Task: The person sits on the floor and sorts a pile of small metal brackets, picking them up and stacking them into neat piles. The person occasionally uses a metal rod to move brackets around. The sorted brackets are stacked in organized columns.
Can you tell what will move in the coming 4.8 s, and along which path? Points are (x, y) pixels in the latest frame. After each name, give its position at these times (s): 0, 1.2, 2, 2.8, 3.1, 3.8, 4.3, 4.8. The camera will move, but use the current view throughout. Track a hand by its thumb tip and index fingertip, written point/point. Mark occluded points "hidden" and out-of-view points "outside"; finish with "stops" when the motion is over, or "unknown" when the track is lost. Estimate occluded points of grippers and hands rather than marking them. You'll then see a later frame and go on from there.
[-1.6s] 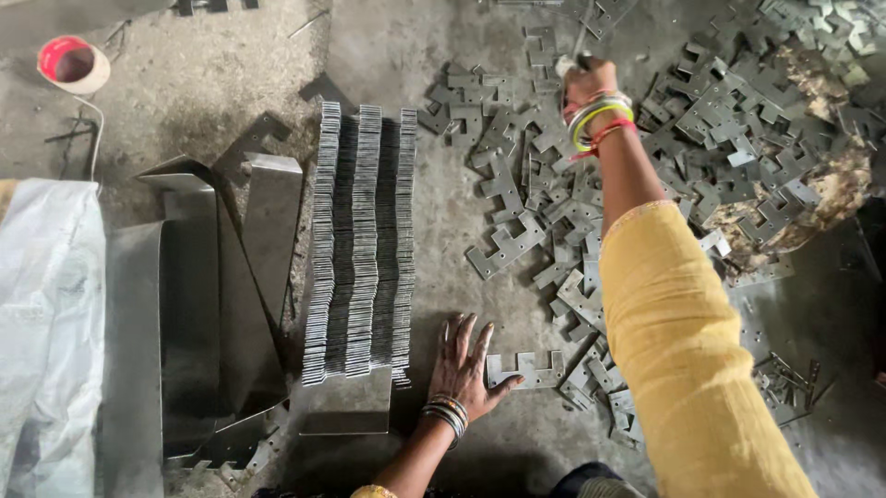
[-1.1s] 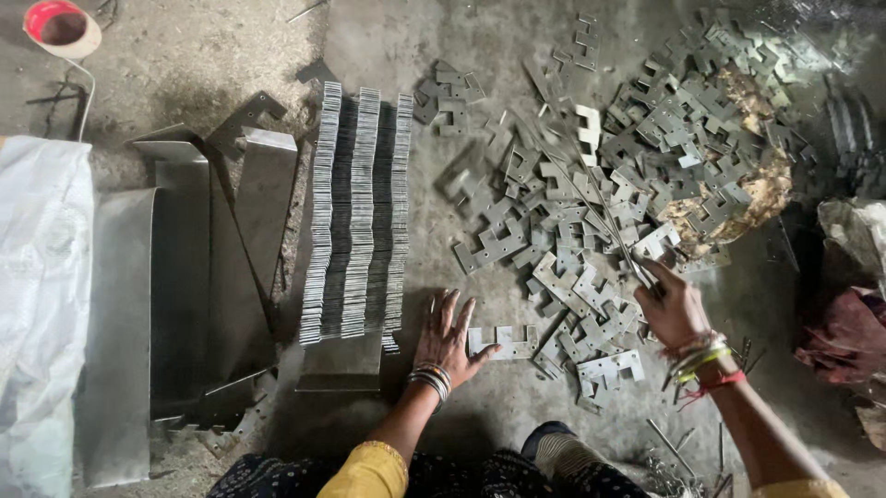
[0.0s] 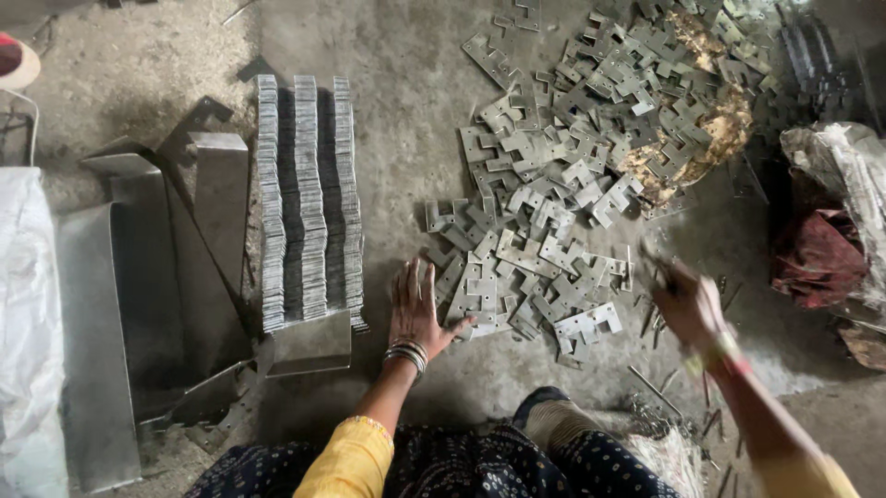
long thin metal rod: hidden (584, 292) (740, 373) stops
flat metal hand tool: hidden hidden hidden hidden hidden hidden (491, 376) (499, 395)
notched metal bracket: hidden hidden hidden (480, 346) (484, 362) (425, 315) (428, 303) (416, 313)
left hand: (471, 319)/(425, 262) (482, 341)/(444, 284) (501, 326)/(460, 289) (472, 373)/(460, 347) (465, 368)/(457, 359) (394, 291)/(448, 303) (415, 286)/(430, 277) (415, 283)/(415, 287)
right hand: (662, 283)/(657, 266) (655, 402)/(655, 364) (628, 373)/(636, 345) (509, 359)/(503, 344) (519, 365)/(517, 357) (518, 369)/(529, 360) (514, 409)/(519, 393) (520, 416)/(517, 401)

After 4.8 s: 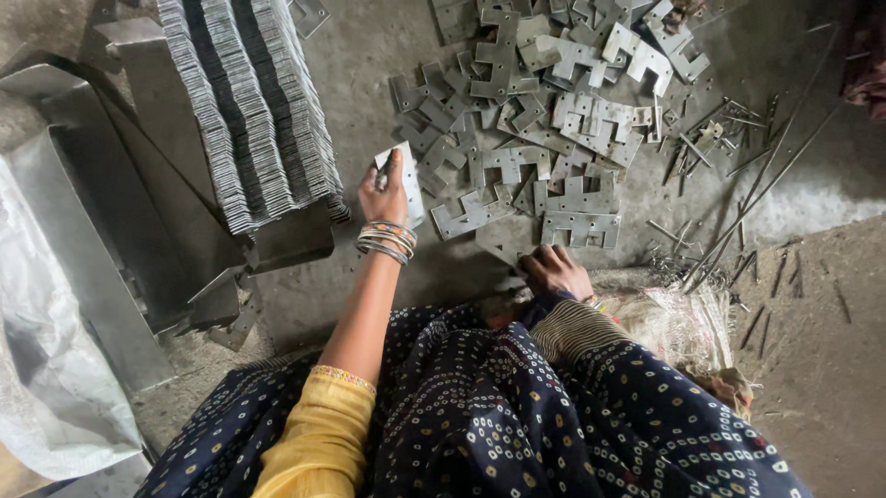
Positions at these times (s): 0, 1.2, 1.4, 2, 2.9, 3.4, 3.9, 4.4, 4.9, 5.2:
flat metal hand tool: (504, 257) (486, 223) (479, 225) (535, 204) (544, 230) (546, 223) (554, 211) (559, 220) hidden hidden
notched metal bracket: (403, 184) (432, 195) (438, 196) hidden hidden hidden hidden hidden hidden hidden
notched metal bracket: hidden hidden hidden hidden (493, 210) (484, 217) (450, 192) (434, 178) stops
left hand: (395, 149)/(398, 156) (407, 162)/(406, 177) (407, 163)/(407, 178) (454, 189)/(436, 178) (495, 230)/(473, 189) (500, 219)/(474, 199) (457, 178)/(432, 171) (434, 157)/(425, 154) (424, 150)/(415, 147) (422, 151)/(412, 147)
right hand: (527, 275)/(523, 261) (492, 257)/(496, 251) (497, 260)/(499, 252) (533, 240)/(545, 238) (558, 268)/(564, 250) (560, 259)/(571, 232) (562, 247)/(567, 233) (565, 243)/(583, 226) (510, 312)/(497, 292) (521, 314)/(511, 295)

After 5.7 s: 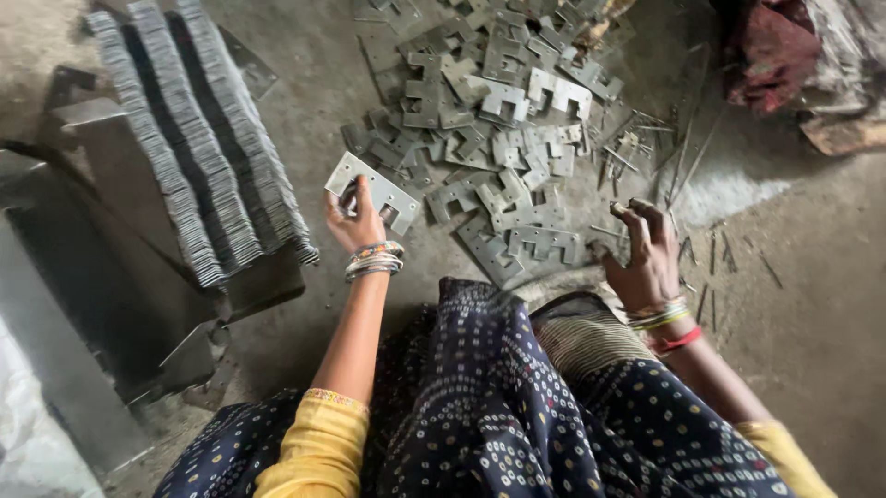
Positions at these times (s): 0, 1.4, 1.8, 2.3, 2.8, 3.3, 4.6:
notched metal bracket: (374, 194) (365, 190) (369, 195) (376, 200) (391, 211) (412, 218) (409, 232)
left hand: (360, 177)/(349, 174) (343, 185)/(331, 184) (343, 184)/(328, 187) (332, 208)/(333, 184) (364, 195)/(352, 204) (393, 196)/(379, 203) (381, 216)/(381, 231)
right hand: (607, 251)/(619, 205) (530, 373)/(518, 349) (535, 382)/(528, 364) (569, 372)/(562, 352) (716, 218)/(726, 180) (655, 186)/(654, 157) (457, 248)/(454, 239)

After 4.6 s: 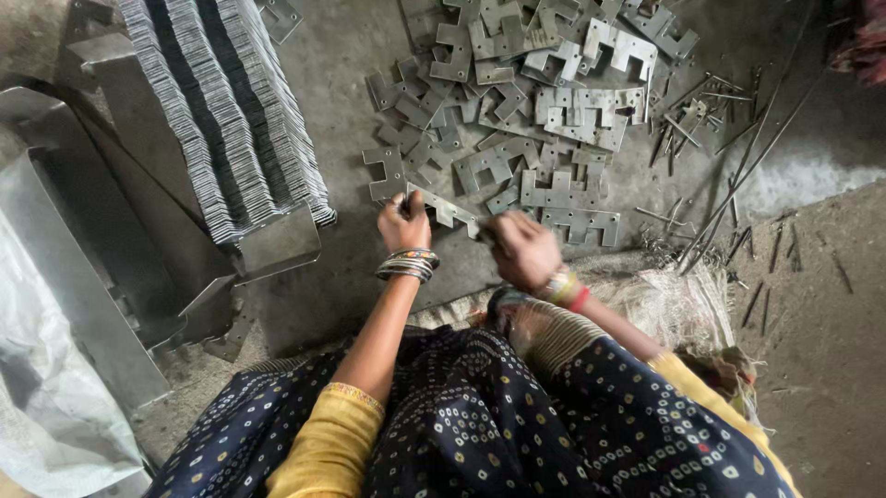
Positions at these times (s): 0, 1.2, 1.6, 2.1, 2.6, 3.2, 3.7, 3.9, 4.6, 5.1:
flat metal hand tool: (483, 228) (468, 207) (480, 213) (481, 213) (559, 187) (547, 190) (553, 192) (551, 191) (499, 223) (493, 230)
notched metal bracket: hidden hidden hidden hidden hidden hidden (474, 198) (465, 186) (456, 195) (457, 199)
left hand: (415, 191)/(414, 206) (408, 197)/(405, 206) (405, 198)/(407, 207) (409, 197)/(406, 203) (470, 207)/(456, 183) (455, 190)/(437, 180) (496, 158)/(474, 119) (469, 148)/(452, 149) (428, 170)/(415, 173) (430, 175)/(419, 183)
right hand: (494, 235)/(492, 226) (492, 231)/(485, 207) (503, 241)/(494, 213) (501, 243)/(491, 219) (571, 234)/(568, 195) (565, 238)/(566, 202) (568, 238)/(571, 203) (571, 238)/(570, 204) (507, 248)/(510, 228) (502, 254)/(503, 227)

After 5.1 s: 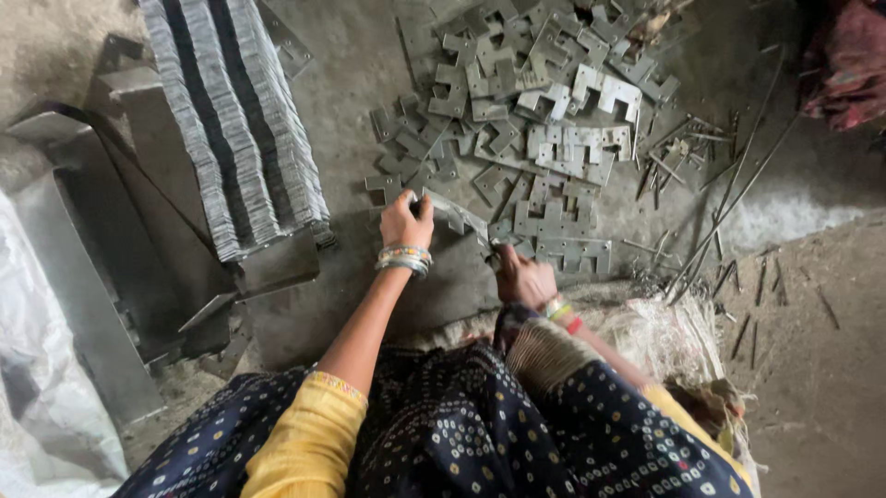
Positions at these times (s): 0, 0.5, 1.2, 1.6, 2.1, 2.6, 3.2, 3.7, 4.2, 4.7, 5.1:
flat metal hand tool: (489, 243) (492, 247) (484, 241) (517, 207) hidden hidden hidden hidden hidden hidden hidden
small stack of metal brackets: hidden hidden hidden hidden (431, 184) (464, 227) (466, 215) (458, 219) (462, 222) (482, 240) (482, 242)
left hand: (429, 190)/(418, 197) (430, 191)/(418, 197) (430, 187)/(414, 186) (397, 178)/(384, 176) (413, 176)/(440, 185) (443, 197)/(479, 213) (441, 195)/(471, 197) (448, 203)/(461, 202) (437, 195)/(465, 207) (473, 210)/(491, 216) (468, 205)/(494, 225)
right hand: (497, 267)/(499, 241) (497, 264)/(503, 240) (506, 268)/(512, 246) (535, 245)/(532, 223) (557, 220)/(553, 179) (570, 261)/(566, 226) (529, 246)/(554, 225) (544, 229)/(540, 210) (589, 211)/(610, 186) (506, 215)/(514, 187) (510, 221)/(515, 195)

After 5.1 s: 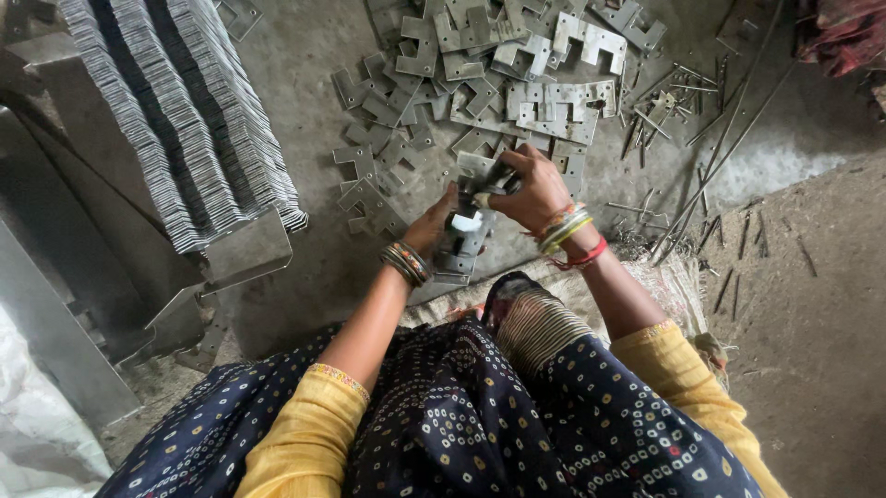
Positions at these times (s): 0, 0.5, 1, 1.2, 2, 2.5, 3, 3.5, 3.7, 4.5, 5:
small stack of metal brackets: (465, 221) (455, 200) (452, 203) (452, 205) (458, 185) (464, 182) (462, 179) (442, 180) (437, 186) (452, 189) (456, 195)
left hand: (449, 184)/(477, 204) (415, 166)/(438, 171) (426, 166)/(466, 177) (431, 170)/(467, 179) (424, 149)/(468, 163) (438, 143)/(478, 160) (421, 152)/(452, 165) (398, 149)/(440, 152) (392, 156)/(449, 163) (413, 156)/(415, 154) (428, 169)/(421, 149)
right hand: (493, 199)/(497, 171) (491, 259)/(488, 245) (574, 188)/(590, 173) (567, 183)/(595, 167) (568, 129)/(563, 93) (563, 124)/(563, 118) (572, 134)/(571, 109) (530, 161)/(524, 130) (539, 185)/(537, 153) (623, 120)/(603, 112) (603, 182)/(636, 163)

